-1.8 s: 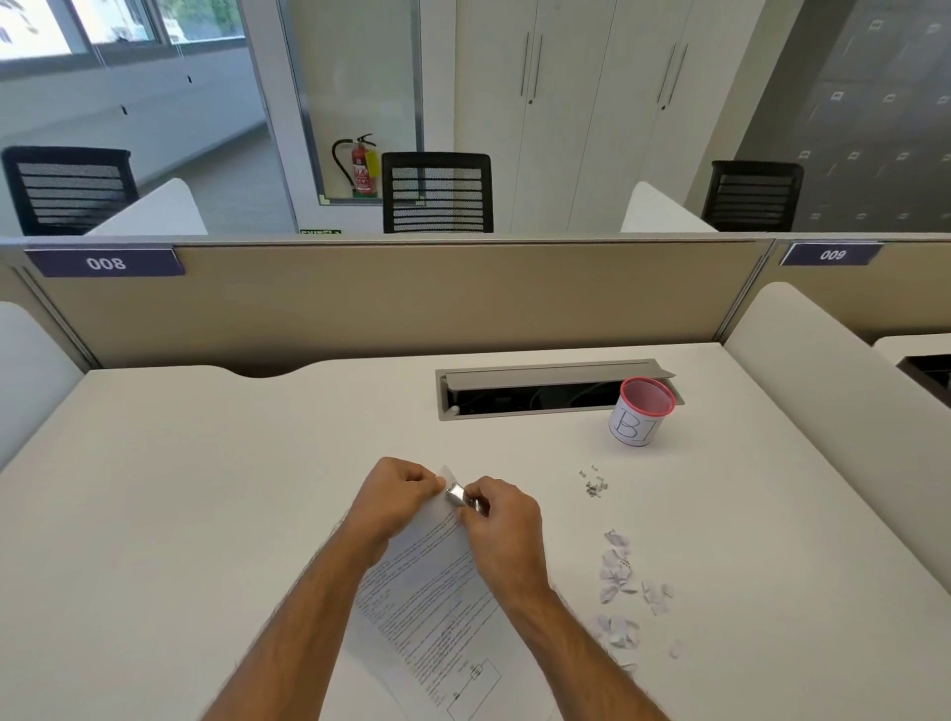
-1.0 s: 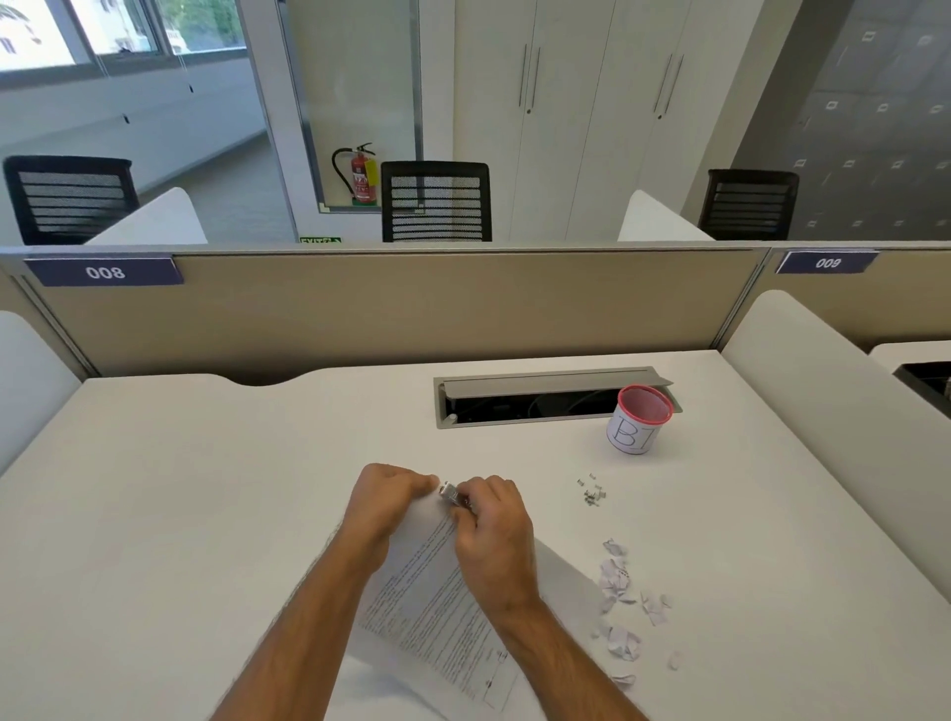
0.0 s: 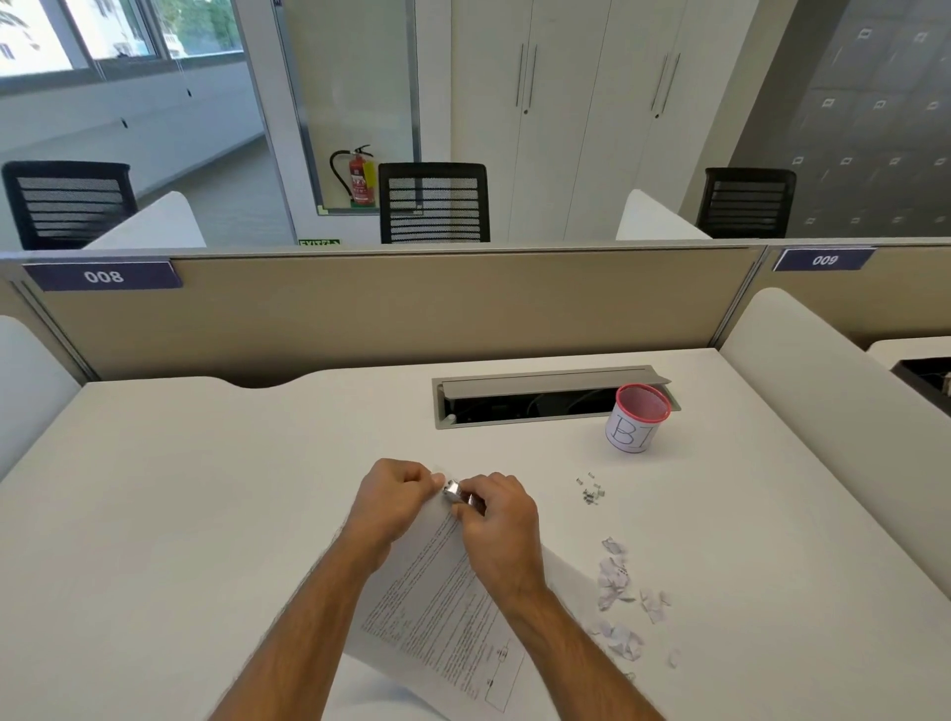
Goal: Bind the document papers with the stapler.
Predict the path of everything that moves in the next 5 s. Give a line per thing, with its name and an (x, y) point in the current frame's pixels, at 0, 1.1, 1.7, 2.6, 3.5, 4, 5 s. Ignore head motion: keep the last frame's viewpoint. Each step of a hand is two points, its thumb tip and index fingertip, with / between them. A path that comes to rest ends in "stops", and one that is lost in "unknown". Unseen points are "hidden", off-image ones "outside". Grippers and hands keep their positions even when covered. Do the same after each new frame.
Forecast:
stack of printed papers: (449, 610) (442, 594) (419, 591) (469, 531) (490, 595) (491, 592) (476, 573)
small blue and silver stapler: (462, 497) (486, 518) (481, 473) (501, 484) (473, 476) (465, 472) (470, 495)
left hand: (442, 472)/(439, 505) (429, 470)/(426, 499) (428, 413)/(444, 445) (452, 411)/(458, 436) (439, 452)/(463, 466) (435, 458)/(459, 468) (419, 455)/(440, 466)
right hand: (459, 496)/(452, 493) (472, 487)/(469, 493) (469, 428)/(465, 432) (484, 448)/(488, 434) (459, 476)/(461, 463) (452, 465)/(455, 455) (466, 457)/(452, 458)

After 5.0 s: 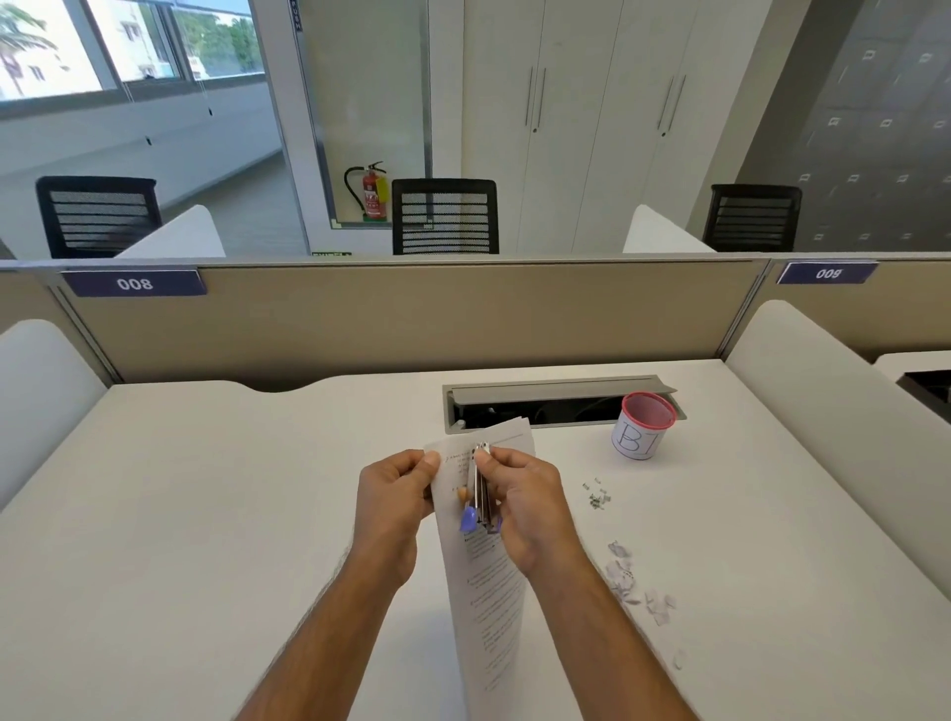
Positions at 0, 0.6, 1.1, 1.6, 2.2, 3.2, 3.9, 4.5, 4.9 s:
stack of printed papers: (486, 565) (479, 572) (437, 581) (444, 499) (444, 607) (436, 597) stops
small blue and silver stapler: (480, 491) (498, 520) (533, 534) (584, 492) (550, 546) (548, 547) (543, 532) (562, 496) (550, 468)
left hand: (432, 451)/(452, 463) (425, 456)/(446, 478) (357, 496)/(362, 510) (381, 421)/(391, 433) (339, 516)/(351, 521) (487, 554)/(472, 518) (483, 578)/(469, 537) stops
right hand: (477, 454)/(464, 455) (486, 470)/(475, 482) (516, 497)/(500, 488) (562, 458)/(556, 440) (535, 523)/(526, 506) (535, 529)/(529, 520) (541, 527)/(541, 530) (545, 498)/(547, 500) (545, 473)/(545, 485)

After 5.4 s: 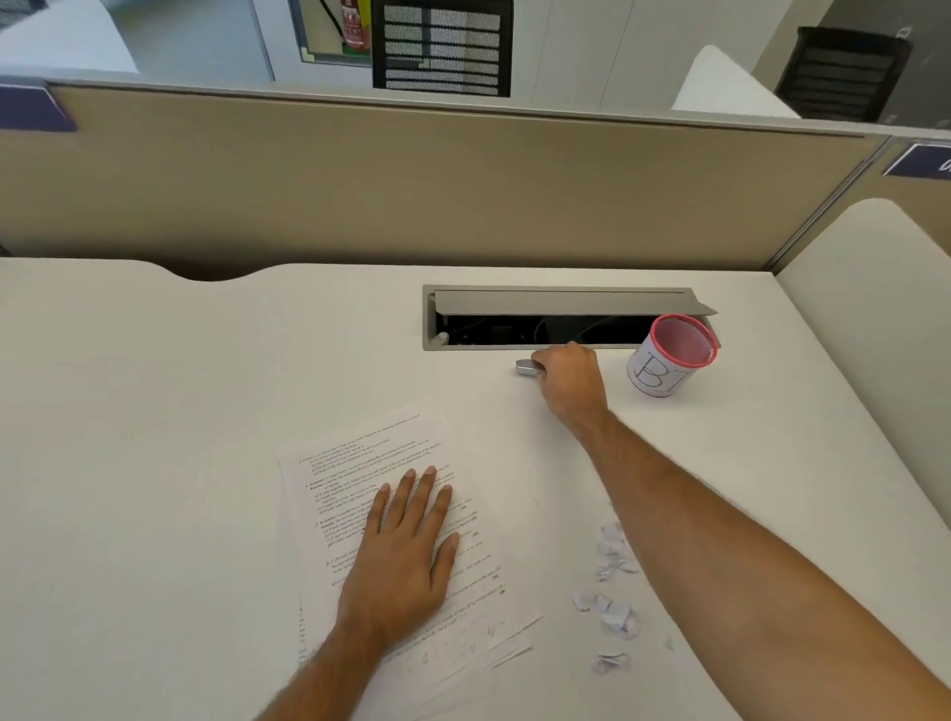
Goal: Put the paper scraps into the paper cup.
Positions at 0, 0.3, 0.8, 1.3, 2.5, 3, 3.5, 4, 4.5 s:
left hand: (450, 537)/(443, 486) (450, 537)/(443, 486) (451, 535)/(442, 483) (452, 536)/(443, 483) (452, 536)/(443, 485) (451, 537)/(442, 483) (451, 537)/(442, 488) (560, 411)/(553, 395) (585, 365)/(586, 361)
right hand: (552, 373)/(541, 376) (549, 374)/(537, 372) (545, 476)/(531, 477) (553, 517)/(537, 518) (549, 532)/(539, 518) (551, 509)/(536, 502) (547, 492)/(532, 482) (667, 369)/(651, 367) (719, 339)/(700, 328)

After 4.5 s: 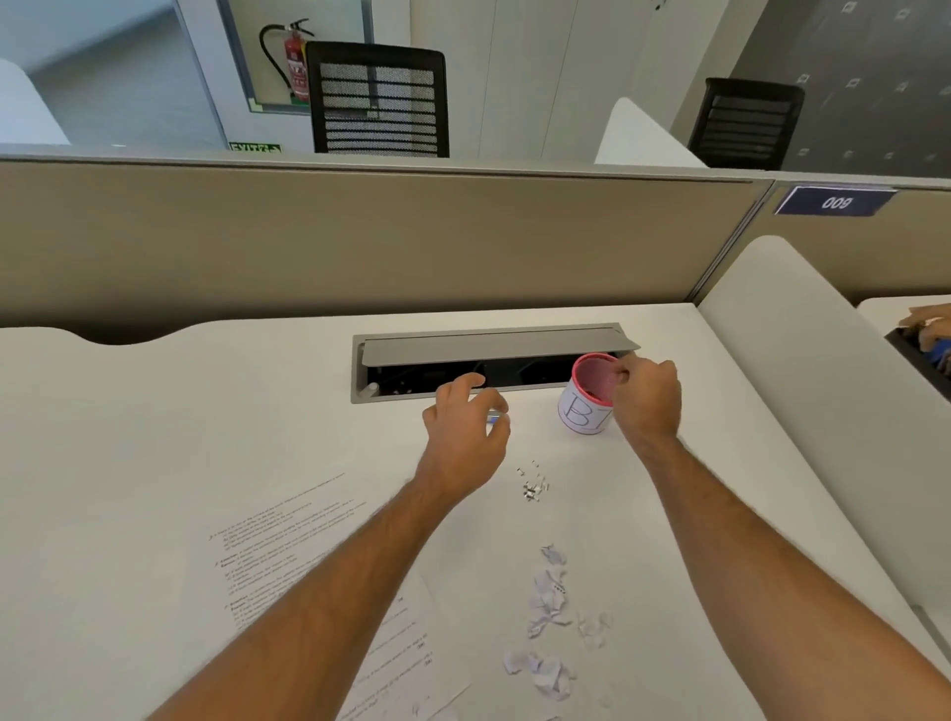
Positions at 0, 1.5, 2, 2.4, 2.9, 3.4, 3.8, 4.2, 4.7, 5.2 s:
stack of printed papers: (327, 617) (319, 630) (328, 630) (365, 519) (377, 495) (360, 502) (365, 522) (373, 517) (370, 522) (356, 428)
left hand: (502, 414)/(505, 409) (243, 649)/(188, 633) (256, 657)/(278, 640) (250, 600)/(270, 562) (254, 560)/(259, 523) (271, 550)/(266, 526) (268, 593)/(266, 550) (274, 614)/(279, 555) (284, 548)/(266, 552) (221, 472)/(229, 468)
right hand: (634, 378)/(618, 367) (323, 683)/(387, 594) (319, 695)/(387, 607) (393, 559)/(427, 510) (414, 549)/(433, 501) (398, 526)/(373, 511) (339, 491)/(332, 487) (317, 504)/(335, 487) (353, 492)/(343, 484) (391, 474)/(389, 440)

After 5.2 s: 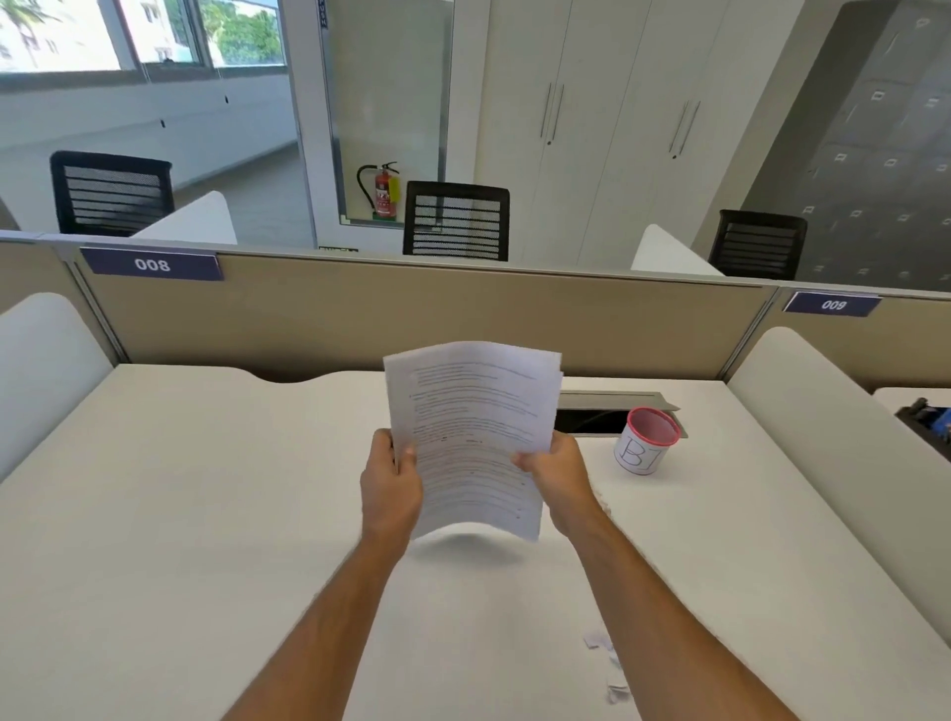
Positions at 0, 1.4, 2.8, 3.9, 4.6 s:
stack of printed papers: (474, 440) (475, 460) (485, 479) (494, 469) (479, 529)
left hand: (409, 445)/(412, 444) (420, 484)/(418, 471) (415, 469)/(395, 487) (433, 457)/(440, 453) (420, 441)/(428, 443)
right hand: (514, 460)/(512, 437) (529, 446)/(515, 439) (509, 443)/(502, 432) (525, 476)/(531, 463) (512, 533)/(510, 507)

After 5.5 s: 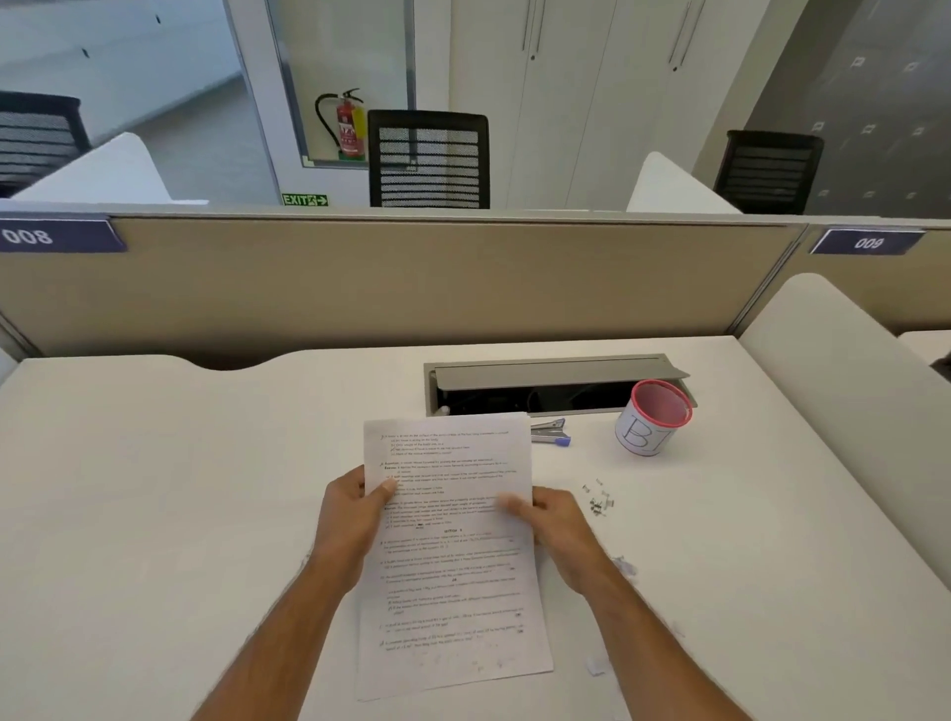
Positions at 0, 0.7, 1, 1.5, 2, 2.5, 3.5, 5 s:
stack of printed papers: (450, 543) (441, 529) (444, 540) (460, 600) (481, 640) (505, 674) (491, 698) (404, 577)
small blue and silver stapler: (548, 433) (533, 431) (533, 378) (460, 390) (439, 406) (444, 406) (446, 419) (509, 431)
left hand: (393, 481)/(400, 472) (388, 470)/(398, 460) (394, 475)/(406, 466) (412, 518)/(434, 509) (425, 537)/(449, 542) (447, 557)/(469, 548) (442, 571)/(465, 567) (373, 472)/(362, 441)
right hand: (502, 492)/(498, 500) (545, 439)/(535, 431) (533, 373)/(531, 366) (454, 370)/(468, 370) (429, 387)/(435, 407) (438, 387)/(444, 441) (427, 373)/(436, 446) (507, 393)/(494, 407)

